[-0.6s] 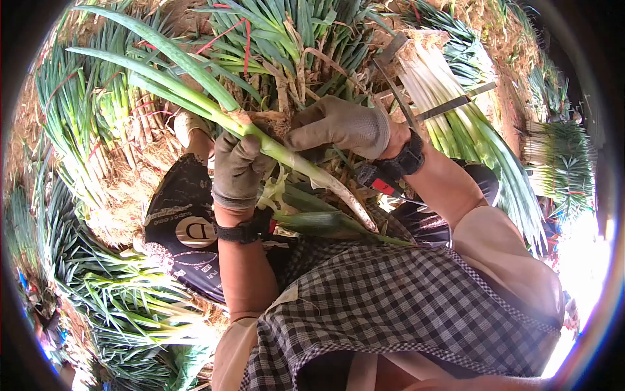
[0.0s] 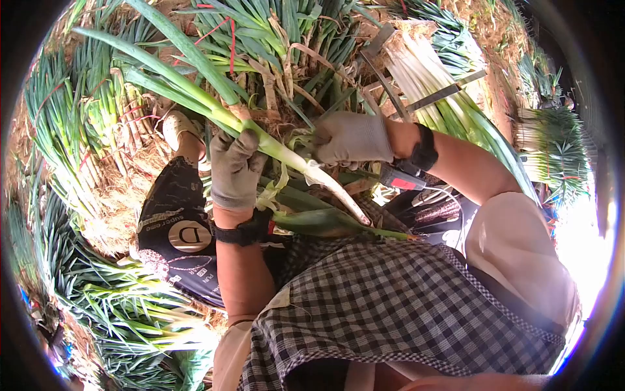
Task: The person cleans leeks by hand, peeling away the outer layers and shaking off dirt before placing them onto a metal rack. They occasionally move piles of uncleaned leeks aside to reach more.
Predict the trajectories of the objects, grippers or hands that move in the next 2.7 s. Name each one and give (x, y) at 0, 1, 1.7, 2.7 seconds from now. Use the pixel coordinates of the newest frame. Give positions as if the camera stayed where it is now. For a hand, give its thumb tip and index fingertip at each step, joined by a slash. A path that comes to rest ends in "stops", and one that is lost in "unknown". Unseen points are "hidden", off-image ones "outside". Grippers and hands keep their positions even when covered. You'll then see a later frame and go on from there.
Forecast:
leek with long white stalk and green leaves: (258, 138) (275, 146) (91, 175) (122, 177)
pale strip of leek skin: hidden hidden (393, 232) (350, 205)
left hand: (248, 131)/(253, 127) (281, 142)/(292, 141) (64, 180)/(70, 170) (70, 177)/(81, 158)
right hand: (319, 162)/(325, 158) (335, 170)/(325, 175) (452, 227)/(447, 214) (341, 92)/(346, 91)

